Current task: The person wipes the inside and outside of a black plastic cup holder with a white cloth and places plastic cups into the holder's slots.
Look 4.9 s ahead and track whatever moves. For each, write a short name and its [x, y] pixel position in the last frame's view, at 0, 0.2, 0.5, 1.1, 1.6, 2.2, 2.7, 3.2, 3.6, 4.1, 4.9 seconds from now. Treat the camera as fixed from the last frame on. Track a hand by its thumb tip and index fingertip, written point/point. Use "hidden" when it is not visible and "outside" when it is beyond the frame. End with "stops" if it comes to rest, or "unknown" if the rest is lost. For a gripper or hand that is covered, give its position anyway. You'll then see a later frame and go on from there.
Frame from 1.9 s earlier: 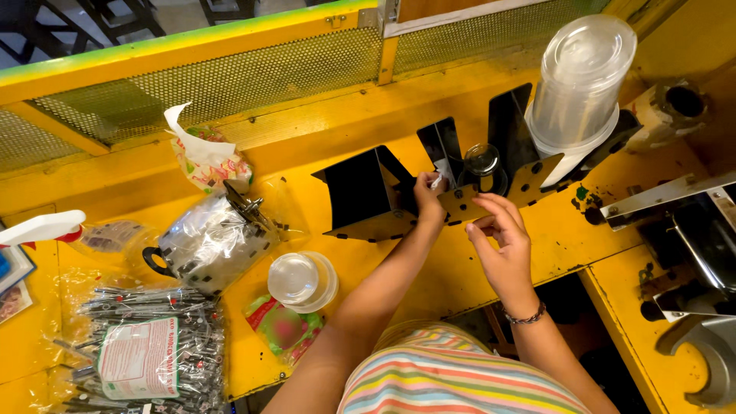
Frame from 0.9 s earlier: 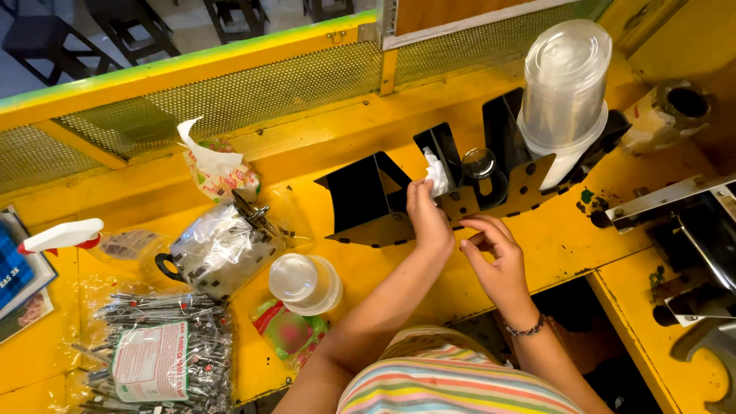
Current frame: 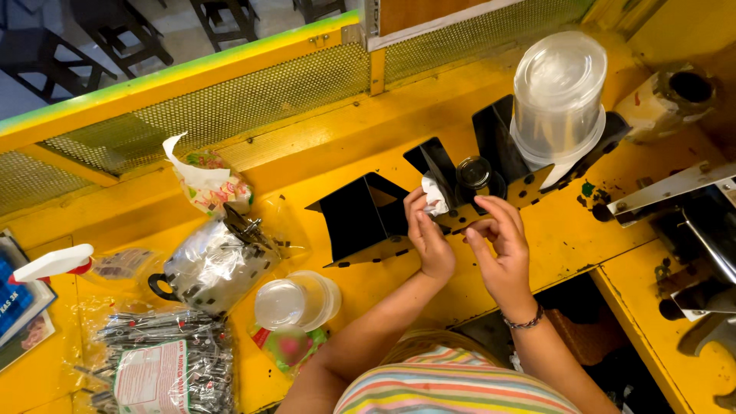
crumpled white cloth: [434, 195] [437, 201] [438, 206] [435, 199] [433, 194] [426, 190] [424, 177] [425, 179] [436, 191] [434, 192] [431, 196]
left hand: [418, 212]/[438, 198] [423, 219]/[442, 205] [432, 220]/[443, 206] [443, 215]/[460, 206] [419, 200]/[437, 188] [416, 205]/[422, 183] [432, 189]/[429, 168] [434, 193]/[435, 175] [441, 202]/[442, 185] [449, 209]/[459, 205] [420, 201]/[433, 192]

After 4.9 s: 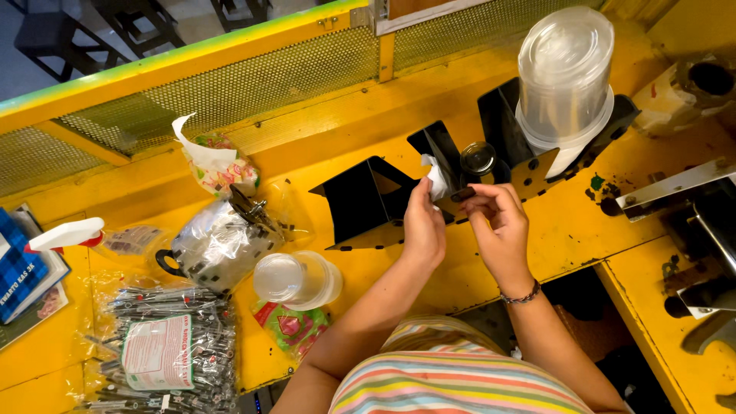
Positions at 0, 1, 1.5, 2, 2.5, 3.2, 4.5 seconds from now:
crumpled white cloth: [435, 177] [426, 206] [427, 237] [439, 226] [408, 173] hidden [419, 130]
left hand: [423, 182]/[437, 173] [410, 224]/[401, 198] [399, 232]/[405, 228] [392, 225]/[386, 214] [406, 227]/[399, 208] stops
right hand: [469, 206]/[471, 189] [443, 250]/[448, 220] [430, 256]/[431, 238] [443, 237]/[450, 222] [423, 182]/[413, 177] [429, 191]/[439, 197] [414, 174]/[420, 169]

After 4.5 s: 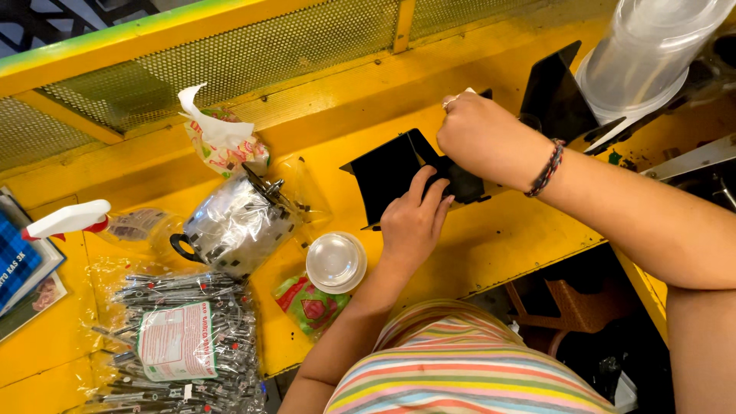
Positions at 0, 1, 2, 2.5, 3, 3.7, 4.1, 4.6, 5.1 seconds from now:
crumpled white cloth: [469, 93] hidden [479, 194] [465, 185] [454, 180] [459, 167] [450, 165] [457, 170] [459, 163]
right hand: [460, 142]/[467, 137] [462, 164]/[464, 161] [500, 210]/[489, 200] [478, 216]/[469, 194] [470, 210]/[453, 187] [458, 208]/[471, 161] [451, 204]/[448, 165] [444, 204]/[442, 169] [453, 208]/[456, 166]

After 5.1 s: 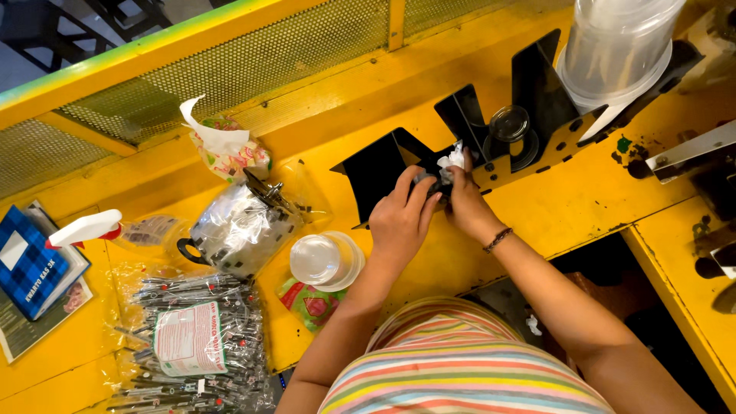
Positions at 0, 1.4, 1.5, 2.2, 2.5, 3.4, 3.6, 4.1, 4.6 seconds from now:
crumpled white cloth: [452, 160] [449, 161] [448, 164] [442, 165] [453, 157] [454, 179] [458, 172] [452, 165] [452, 163]
right hand: [448, 205]/[450, 163] [443, 207]/[443, 169] [441, 204]/[442, 173] [437, 202]/[435, 178] [438, 201]/[447, 169] [443, 211]/[442, 191] [439, 211]/[450, 176] [435, 213]/[431, 182] [430, 214]/[441, 167]

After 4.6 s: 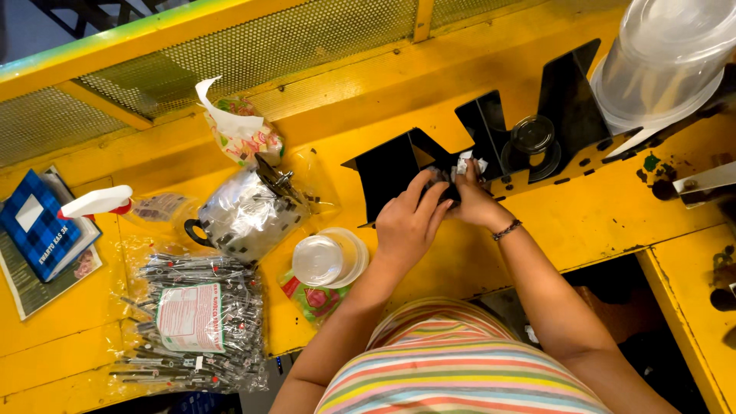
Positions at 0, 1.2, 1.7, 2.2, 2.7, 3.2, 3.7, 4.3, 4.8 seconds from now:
crumpled white cloth: [468, 164] [471, 169] [469, 173] [477, 180] [470, 199] [512, 230] [562, 237] stops
left hand: [450, 201]/[443, 184] [449, 203]/[443, 186] [450, 201]/[443, 183] [449, 201]/[443, 183] [451, 203]/[445, 185] [451, 203]/[440, 176] [535, 137]/[526, 122] [531, 141]/[527, 121] [526, 134]/[528, 90]
right hand: [440, 215]/[457, 168] [436, 215]/[448, 169] [440, 210]/[456, 176] [444, 210]/[463, 188] [474, 211]/[467, 192] [520, 231]/[525, 214] [580, 237]/[586, 215] [591, 236]/[594, 212] [586, 230]/[586, 207]

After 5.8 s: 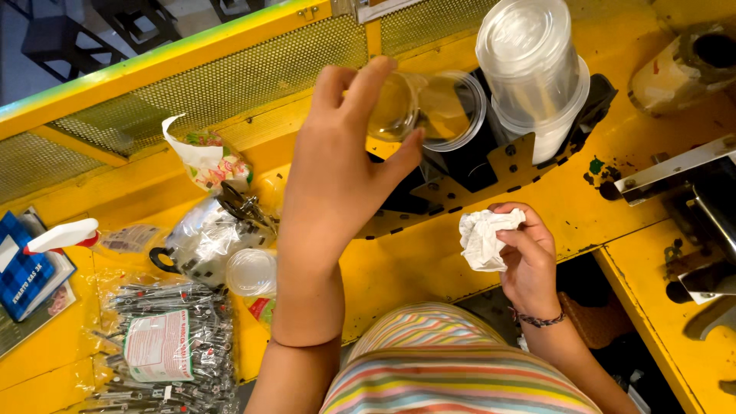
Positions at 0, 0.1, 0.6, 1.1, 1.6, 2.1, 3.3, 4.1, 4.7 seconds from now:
crumpled white cloth: [486, 239] [487, 240] [483, 246] [476, 249] [473, 249] [471, 244] [424, 149] [427, 147] [426, 140]
clear plastic cup: [423, 109] [406, 106] [380, 64] [476, 30] [521, 28] [513, 31] stops
left hand: [417, 132]/[389, 62] [393, 139]/[357, 69] [341, 144]/[274, 61] [435, 55]/outside [530, 72]/[426, 4] [528, 108]/[482, 36] [411, 154]/[389, 110] [400, 146]/[385, 112] [404, 146]/[388, 112]
right hand: [504, 233]/[501, 212] [503, 234]/[501, 212] [500, 241]/[496, 220] [492, 243]/[488, 222] [485, 246]/[483, 225] [483, 239]/[481, 220] [448, 178]/[434, 159] [449, 161]/[425, 154] [439, 152]/[420, 139]

